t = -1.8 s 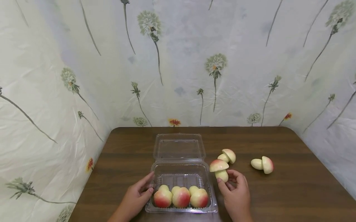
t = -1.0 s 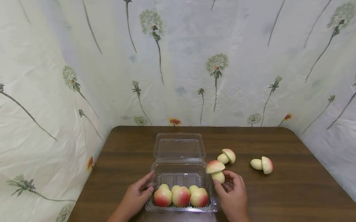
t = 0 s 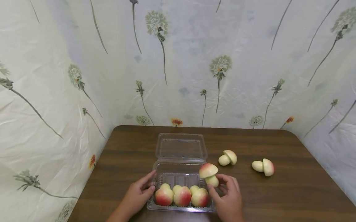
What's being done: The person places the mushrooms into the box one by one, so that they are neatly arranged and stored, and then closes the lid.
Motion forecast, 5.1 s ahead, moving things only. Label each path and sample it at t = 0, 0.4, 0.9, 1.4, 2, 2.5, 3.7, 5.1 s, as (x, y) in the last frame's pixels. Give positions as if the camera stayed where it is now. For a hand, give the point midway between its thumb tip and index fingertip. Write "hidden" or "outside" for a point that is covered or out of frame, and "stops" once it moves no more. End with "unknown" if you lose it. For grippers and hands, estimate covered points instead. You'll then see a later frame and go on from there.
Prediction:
cream toy mushroom with red-tinted cap: (210, 175) (205, 176) (201, 175) (199, 175) (197, 174) (194, 173) (180, 171) (172, 167)
right hand: (217, 178) (214, 179) (210, 179) (208, 179) (206, 178) (203, 177) (189, 175) (180, 170)

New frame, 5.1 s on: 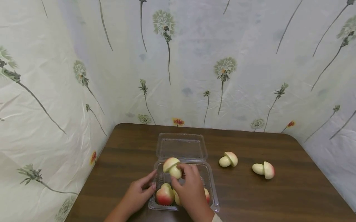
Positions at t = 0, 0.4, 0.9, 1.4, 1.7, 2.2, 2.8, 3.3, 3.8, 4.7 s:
cream toy mushroom with red-tinted cap: (173, 167) (170, 168) (168, 169) (168, 170) (167, 172) (167, 175) stops
right hand: (181, 170) (178, 170) (177, 170) (177, 171) (176, 173) (176, 174) (176, 172) (178, 176) (179, 177) (180, 178)

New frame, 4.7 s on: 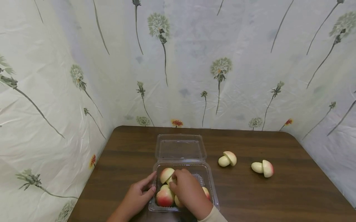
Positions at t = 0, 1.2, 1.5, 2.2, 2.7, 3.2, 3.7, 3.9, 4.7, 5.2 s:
right hand: (179, 179) (213, 161) (223, 158) (237, 156) (235, 157) (235, 157) (234, 157) (233, 156) (232, 155) (231, 154)

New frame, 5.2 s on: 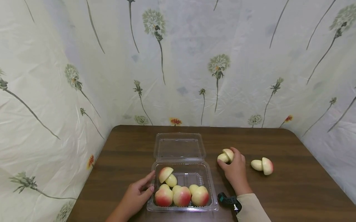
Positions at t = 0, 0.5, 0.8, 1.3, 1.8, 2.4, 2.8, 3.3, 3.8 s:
cream toy mushroom with red-tinted cap: (226, 157) (225, 157) (225, 157) (224, 158) (223, 157) (220, 156) (220, 155) (217, 155) (213, 155)
right hand: (230, 152) (230, 152) (229, 152) (229, 152) (227, 153) (224, 152) (225, 153) (221, 153) (217, 154)

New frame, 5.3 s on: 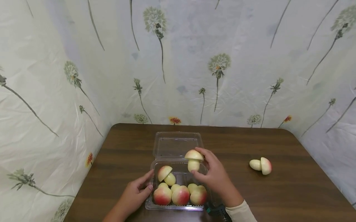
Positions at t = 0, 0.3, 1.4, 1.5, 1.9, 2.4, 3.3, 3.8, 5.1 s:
cream toy mushroom with red-tinted cap: (194, 160) (191, 161) (183, 167) (182, 168) (181, 169) (181, 170) (180, 172) (180, 173) (182, 174)
right hand: (199, 158) (195, 159) (188, 165) (187, 165) (186, 166) (185, 168) (185, 168) (186, 169) (188, 170)

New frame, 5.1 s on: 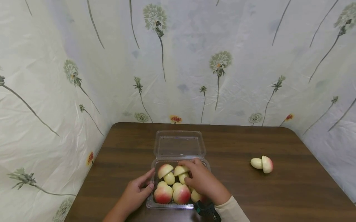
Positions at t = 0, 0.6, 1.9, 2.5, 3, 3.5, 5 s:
right hand: (189, 169) (189, 169) (210, 162) (222, 162) (239, 161) (253, 161) (264, 161)

